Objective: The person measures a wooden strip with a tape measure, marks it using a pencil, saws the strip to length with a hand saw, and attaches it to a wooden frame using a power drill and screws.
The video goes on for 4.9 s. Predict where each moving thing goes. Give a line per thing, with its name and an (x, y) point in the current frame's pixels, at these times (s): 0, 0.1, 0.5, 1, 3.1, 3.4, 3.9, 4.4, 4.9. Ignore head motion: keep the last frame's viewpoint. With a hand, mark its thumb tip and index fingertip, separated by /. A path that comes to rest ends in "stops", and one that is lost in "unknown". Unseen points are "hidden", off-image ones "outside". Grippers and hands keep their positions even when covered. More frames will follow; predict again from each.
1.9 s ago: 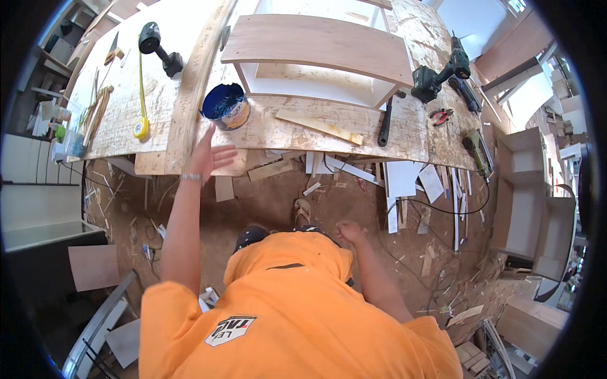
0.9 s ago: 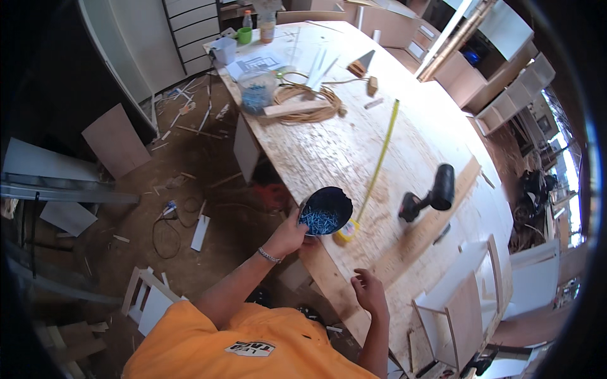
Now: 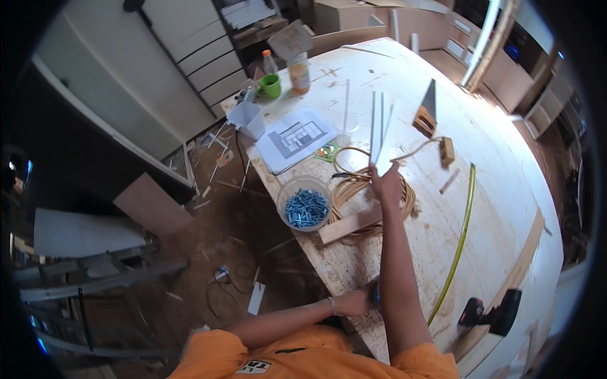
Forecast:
dark blue tub of screws: (376, 294) (391, 290) stops
white-faced plywood strip: (387, 142) (384, 140) (396, 141) (406, 323) outside outside outside outside outside
left hand: (381, 300)/(382, 278) (365, 300)/(365, 291) (278, 251)/(285, 248) (350, 329)/(374, 316) outside outside/(470, 377) outside/(470, 377) outside outside
right hand: (370, 164)/(395, 161) (368, 161)/(395, 158) (396, 177)/(390, 176) (352, 354)/(362, 349) outside outside outside outside outside

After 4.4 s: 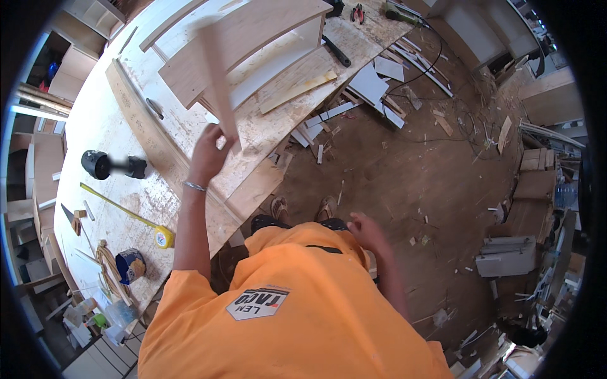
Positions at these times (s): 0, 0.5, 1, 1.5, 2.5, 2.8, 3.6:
white-faced plywood strip: (219, 87) (285, 185) (263, 161) (264, 164) (175, 81) (165, 86) (166, 90)
left hand: (235, 137)/(230, 133) (271, 188)/(277, 178) (229, 137)/(220, 133) (231, 131)/(222, 128) (214, 127)/(211, 124) stops
right hand: (350, 223)/(353, 215) (338, 207)/(343, 191) (290, 189)/(295, 198) (290, 197)/(293, 201) (109, 71)/(114, 63) (87, 104)/(93, 97) (117, 68)/(117, 73)

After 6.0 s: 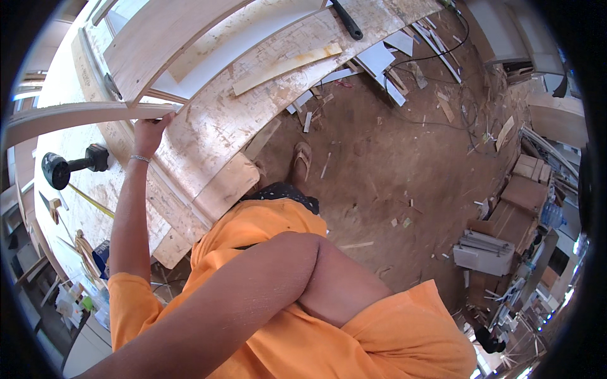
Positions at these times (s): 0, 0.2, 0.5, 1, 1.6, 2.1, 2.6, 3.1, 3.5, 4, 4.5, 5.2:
white-faced plywood strip: (90, 114) (91, 101) (80, 120) (70, 126) (77, 120) (88, 219) (101, 191) (97, 172) (102, 109) (111, 92) (101, 98) (94, 104)
green pencil: hidden hidden (190, 106) (164, 103) (193, 125) (254, 129) (222, 162) (247, 149) (272, 170) (269, 166) (259, 163) (262, 154)
left hand: (172, 115)/(169, 110) (173, 112)/(171, 108) (168, 118)/(167, 110) (163, 116)/(164, 109) (169, 119)/(168, 114) (176, 149)/(174, 135) (225, 181)/(225, 161) (191, 147)/(189, 142) (173, 117)/(171, 114) stops

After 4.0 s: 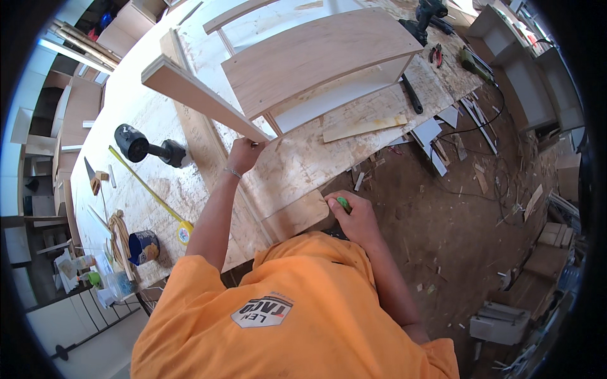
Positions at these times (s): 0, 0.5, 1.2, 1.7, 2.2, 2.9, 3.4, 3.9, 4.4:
white-faced plywood strip: (207, 101) (196, 103) (189, 105) (188, 106) (180, 112) (159, 114) (146, 139) (171, 139) (164, 128)
green pencil: (343, 203) (336, 199) (340, 192) (337, 192) (333, 159) (270, 129) (270, 138) (276, 139) (285, 139)
left hand: (266, 143)/(261, 141) (264, 144)/(259, 142) (263, 144)/(260, 140) (263, 144)/(262, 140) (263, 145)/(261, 140) (247, 149)/(250, 143) (242, 157)/(247, 155) (253, 153)/(256, 149) (256, 151)/(255, 148)
right hand: (333, 202)/(332, 199) (328, 198)/(326, 195) (327, 185)/(327, 192) (326, 187)/(326, 193) (326, 149)/(318, 158) (267, 129)/(260, 125) (269, 135)/(263, 133) (272, 139)/(264, 135) (284, 138)/(276, 134)

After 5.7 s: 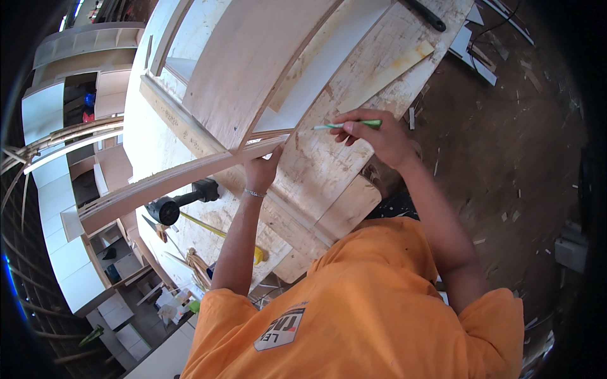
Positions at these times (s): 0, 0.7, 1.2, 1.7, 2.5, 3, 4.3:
white-faced plywood strip: (182, 175) (178, 173) (195, 173) (262, 195) hidden outside outside
green pencil: (348, 125) (289, 138) (308, 163) (442, 177) hidden hidden hidden
left hand: (282, 147)/(276, 141) (283, 147)/(279, 141) (282, 153)/(276, 144) (380, 210)/(381, 199) (576, 147)/(569, 145) outside (478, 1)/outside
right hand: (345, 127)/(332, 123) (286, 143)/(276, 138) (305, 168)/(294, 163) (434, 188)/(427, 171) unknown

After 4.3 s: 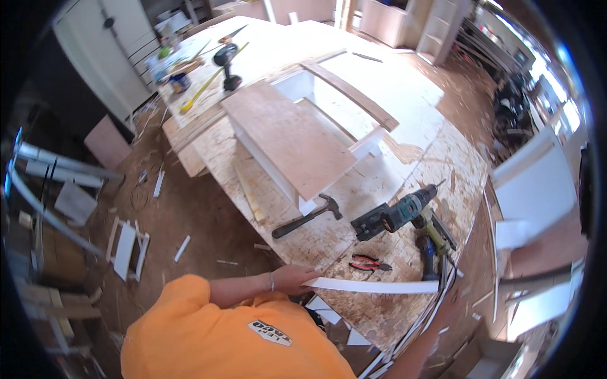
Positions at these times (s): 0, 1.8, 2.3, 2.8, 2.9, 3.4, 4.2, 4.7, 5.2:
white-faced plywood strip: (372, 286) hidden hidden hidden hidden hidden hidden (324, 287) (324, 287)
hand saw with wooden handle: (232, 34) (232, 34) (232, 34) (232, 34) (232, 34) (245, 31) (159, 36) (137, 138) (144, 241)
right hand: (457, 300)/(463, 297) (172, 179)/(176, 178) (159, 128)/(163, 128) (182, 62)/(185, 61) (199, 48)/(202, 46) (244, 44)/(246, 41) (159, 61)/(158, 61) (130, 202)/(133, 204) (144, 242)/(143, 240)

